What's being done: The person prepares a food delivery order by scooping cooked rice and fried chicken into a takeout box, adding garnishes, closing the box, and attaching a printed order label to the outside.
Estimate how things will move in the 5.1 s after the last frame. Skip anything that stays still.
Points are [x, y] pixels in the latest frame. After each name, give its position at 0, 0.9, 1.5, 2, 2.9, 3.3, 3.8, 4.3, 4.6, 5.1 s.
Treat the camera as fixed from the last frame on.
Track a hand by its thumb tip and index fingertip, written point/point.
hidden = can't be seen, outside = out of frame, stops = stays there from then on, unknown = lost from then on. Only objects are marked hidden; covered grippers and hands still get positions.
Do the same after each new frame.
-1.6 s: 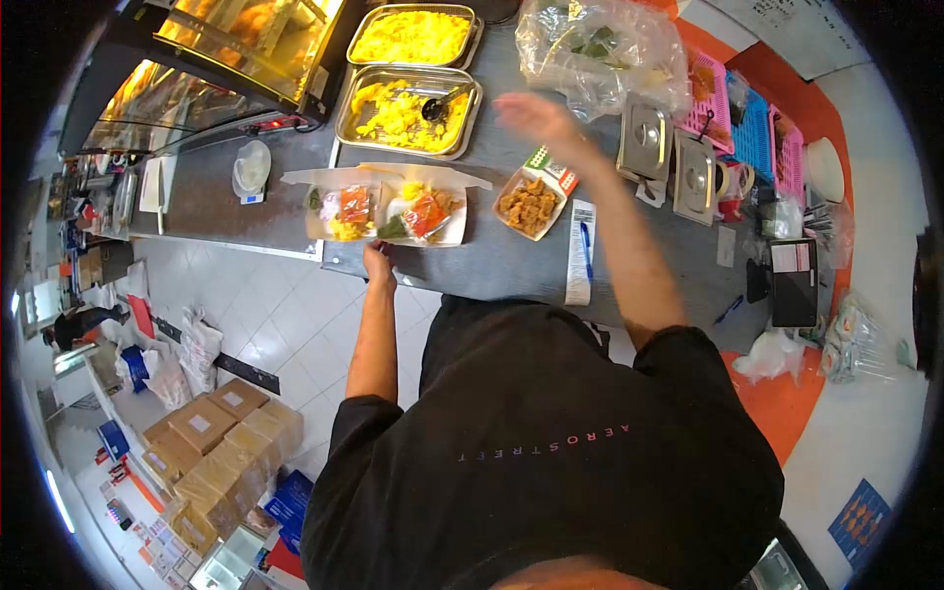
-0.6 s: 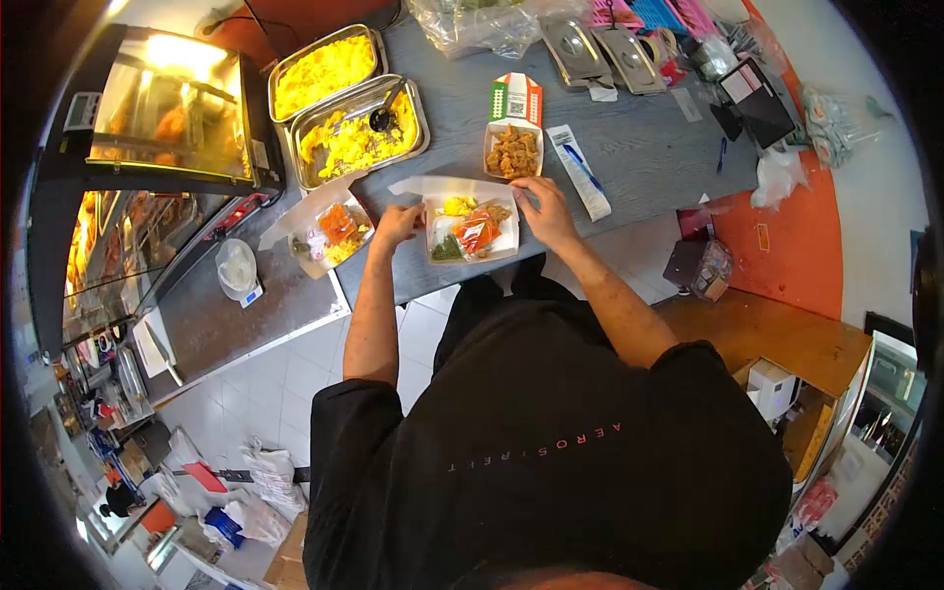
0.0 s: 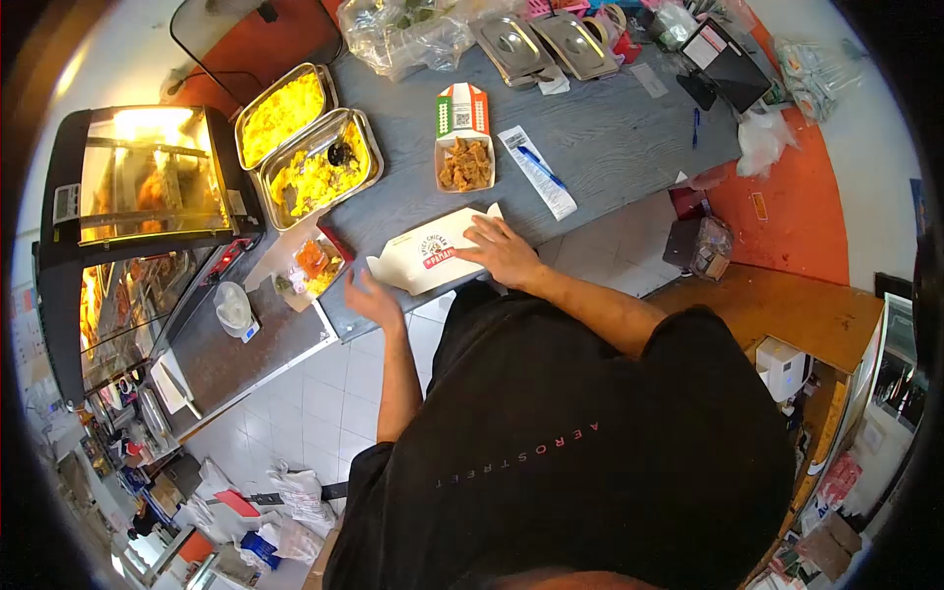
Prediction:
white and red meal box: [437, 254] [437, 259] [440, 260] [442, 254] [396, 236] [376, 237] stops
blue ballpoint pen: [541, 167] [541, 167] [541, 167] [541, 167] [537, 162] [540, 160] [581, 217] [587, 211] [554, 182] [550, 177]
left hand: [375, 269]/[363, 268] [392, 275]/[405, 274] [393, 281]/[407, 277] [414, 276]/[398, 261] [423, 266]/[409, 237] [565, 204]/[546, 170] [558, 206]/[547, 161] unknown
right hand: [481, 260]/[457, 250] [458, 218]/[461, 216] [459, 220]/[463, 219] [466, 229]/[461, 212] [547, 170]/[549, 165] [555, 174]/[560, 171] [566, 200]/[572, 204] [570, 197]/[575, 196] [561, 174]/[555, 166] [466, 112]/[482, 93]

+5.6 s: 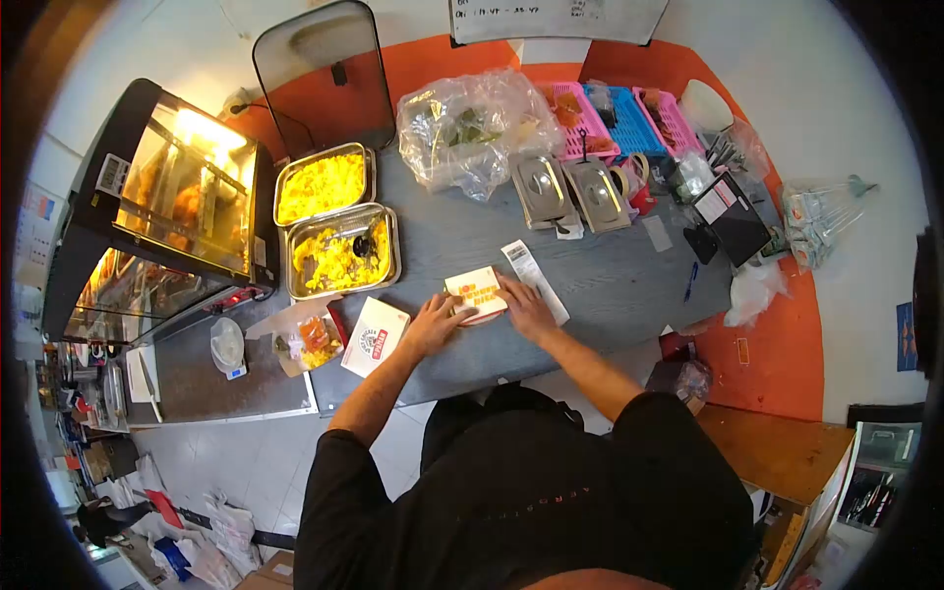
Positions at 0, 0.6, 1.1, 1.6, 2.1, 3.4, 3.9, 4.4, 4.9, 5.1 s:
small green and orange fried chicken box: [476, 294] [471, 289] [461, 314] stops
left hand: [458, 325]/[471, 310] [470, 270]/[483, 281] [457, 290]/[476, 297] [468, 337]/[483, 305] [476, 329]/[490, 306] [695, 519]/[701, 514] [712, 515]/[714, 512] [715, 511]/[718, 511] [711, 513]/[715, 508] [713, 531]/[710, 527]
right hand: [504, 307]/[497, 293] [496, 298]/[501, 284] [475, 312]/[471, 302] [485, 386]/[494, 369] [599, 521]/[599, 521] [698, 528]/[703, 529] [705, 529]/[708, 530] [717, 517]/[722, 518] [708, 533]/[707, 530] [710, 547]/[710, 546]

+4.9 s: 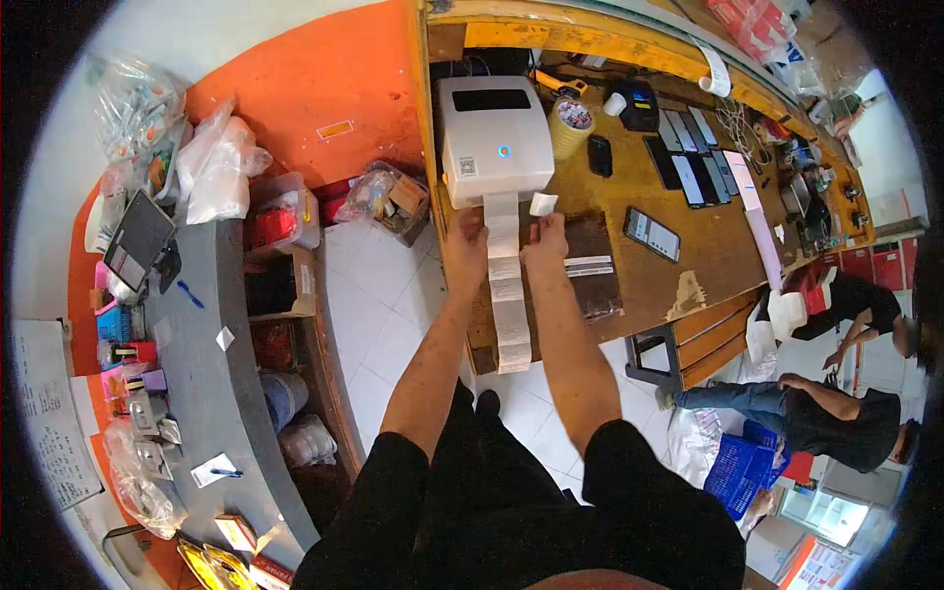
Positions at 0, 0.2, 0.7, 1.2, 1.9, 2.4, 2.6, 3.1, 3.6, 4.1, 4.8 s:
white and red meal box: [270, 574] [270, 574] [270, 574] [270, 574] [270, 574] [270, 574] [273, 582] [242, 539] [236, 529] stops
small green and orange fried chicken box: [234, 532] [234, 532] [234, 532] [229, 528] [219, 532] [206, 514] [191, 411] [187, 390] stops
strip of printed labels: [507, 283] [510, 287] [490, 296] [490, 296] [490, 296] [490, 296] [490, 296] [490, 296] [490, 296] [490, 296] [514, 292]
white order label sticker: [543, 204] [521, 230] [318, 466] [213, 494] [215, 528] hidden hidden hidden hidden hidden hidden
left hand: [490, 227]/[484, 217] [498, 252]/[496, 251] [336, 493]/[299, 450] [251, 540]/[215, 521] [227, 545]/[208, 518] [225, 533]/[195, 527] [255, 561]/[238, 574] [246, 536]/[227, 542] [285, 433]/[259, 422] [487, 302]/[478, 280] [500, 290]/[501, 287]
right hand: [550, 211]/[545, 213] [541, 252]/[547, 244] [320, 463]/[318, 450] [208, 490]/[212, 487] [211, 528]/[205, 516] [203, 503]/[195, 489] [187, 410]/[187, 393] [216, 402]/[216, 386] [519, 290]/[528, 274] [528, 271]/[539, 249] [521, 285]/[537, 262]

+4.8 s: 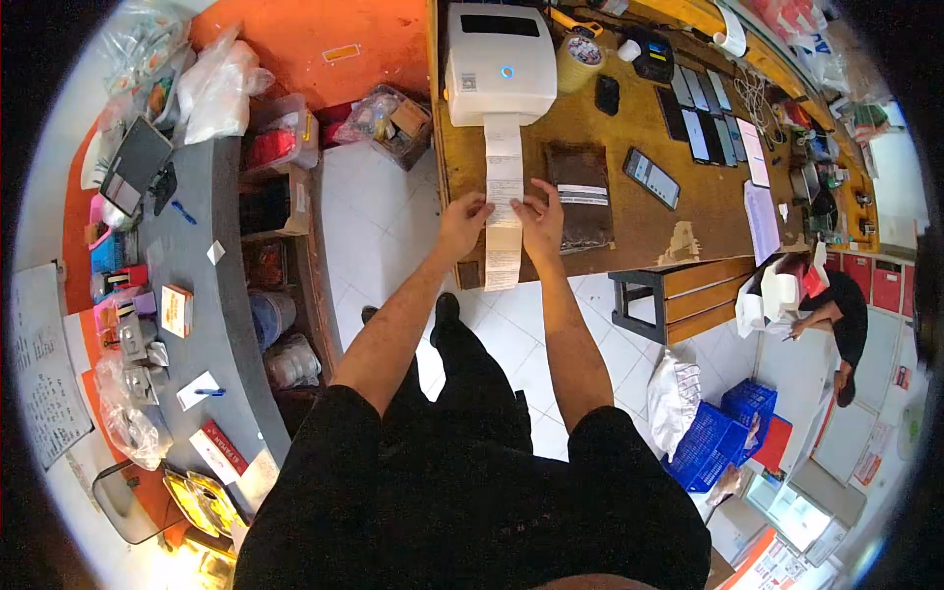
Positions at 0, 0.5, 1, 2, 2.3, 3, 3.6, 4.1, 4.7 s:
white order label sticker: hidden hidden hidden [526, 209] [421, 251] [191, 444] [220, 450] [210, 461] [208, 448]
left hand: [492, 207]/[492, 204] [501, 224]/[499, 209] [505, 220]/[499, 205] [501, 241]/[502, 232] [401, 278]/[433, 278] [233, 460]/[205, 461] [227, 465]/[204, 461] [224, 473]/[202, 462] [220, 453]/[208, 461]
right hand: [513, 202]/[531, 182] [528, 216]/[532, 199] [520, 208]/[528, 191] [533, 216]/[538, 214] [431, 292]/[429, 282] [190, 442]/[199, 439] [223, 461]/[228, 451] [204, 459]/[208, 449] [172, 392]/[143, 375]

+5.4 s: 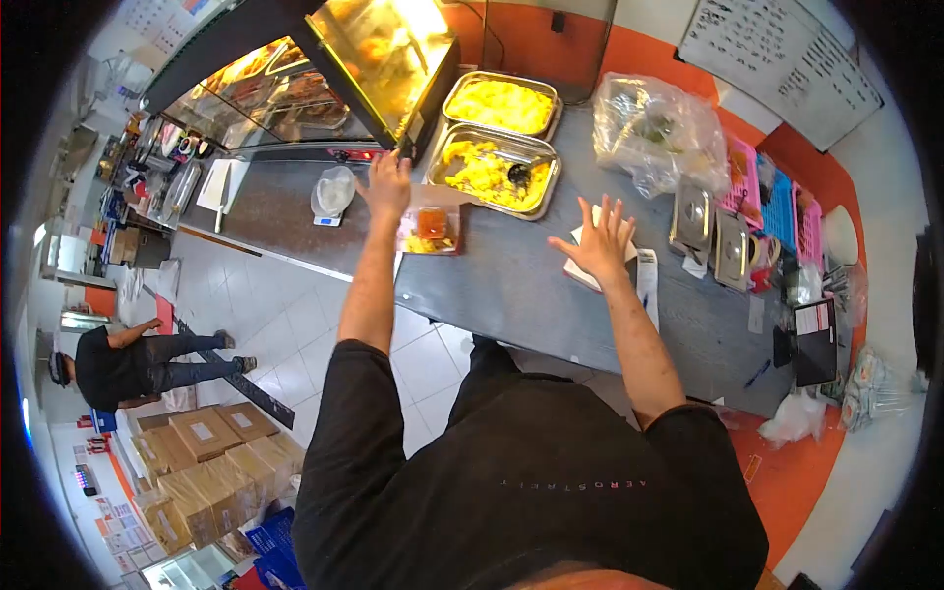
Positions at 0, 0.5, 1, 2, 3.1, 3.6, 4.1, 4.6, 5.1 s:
white and red meal box: [431, 224] [423, 231] [482, 267] [494, 273] [503, 281] stops
white order label sticker: hidden hidden hidden hidden hidden hidden hidden outside [636, 570]
left hand: [417, 169]/[403, 162] [411, 235]/[392, 225] [440, 256]/[447, 259] [460, 295]/[494, 285] [601, 507]/[613, 501] outside/[623, 589] [619, 582]/[623, 582] [620, 585]/[624, 585] [633, 569]/[626, 566]
right hand: [556, 240]/[580, 202] [452, 238]/[461, 227] [517, 256]/[522, 259] [512, 303]/[509, 289] [621, 584]/outside outside outside outside [619, 584]/[629, 582]

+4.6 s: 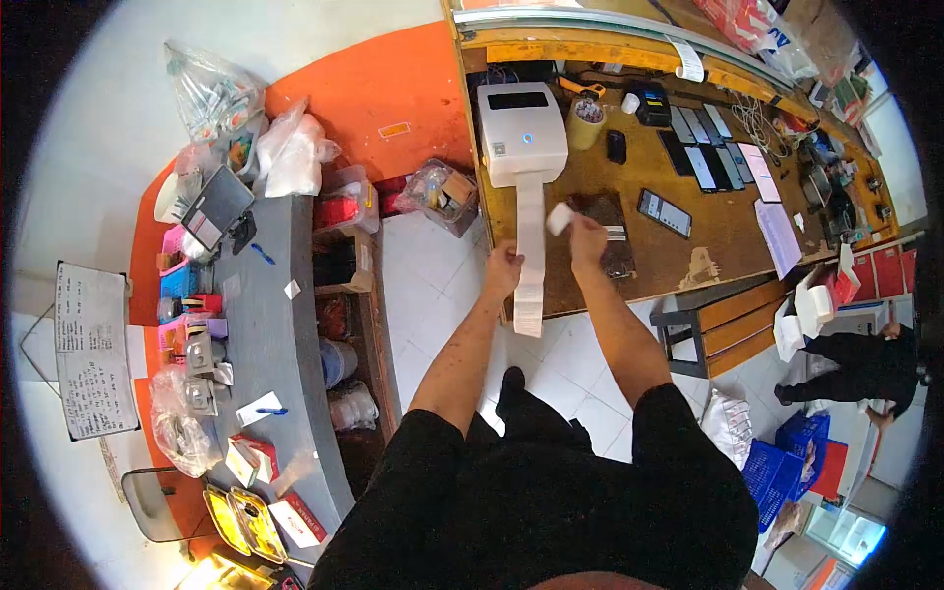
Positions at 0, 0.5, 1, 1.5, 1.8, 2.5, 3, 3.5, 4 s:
white and red meal box: [258, 459] [258, 459] [258, 459] [258, 459] [258, 459] [258, 459] [263, 456] [274, 519] [249, 443]
white and red meal box: [298, 518] [298, 518] [289, 523] [292, 518] [290, 518] [288, 519] [284, 524] [279, 510] [240, 441]
small green and orange fried chicken box: [240, 462] [240, 462] [240, 462] [240, 462] [240, 462] [240, 462] [241, 461] [284, 541] [254, 463]
strip of printed labels: [529, 254] [508, 253] stops
white order label sticker: [559, 218] [398, 338] [266, 484] [302, 518] [303, 516] hidden hidden hidden hidden
left hand: [520, 253]/[520, 245] [391, 351]/[406, 349] [309, 524]/[281, 522] [309, 530]/[283, 525] [309, 531]/[283, 526] [306, 531]/[282, 525] [238, 481]/[243, 480] [272, 549]/[270, 536] [248, 468]/[252, 456]
right hand: [559, 227]/[561, 223] [410, 364]/[406, 348] [266, 484]/[269, 482] [300, 522]/[307, 516] [303, 525]/[309, 516] [293, 498]/[291, 487] [237, 450]/[247, 434] [283, 533]/[284, 523] [244, 461]/[253, 459]

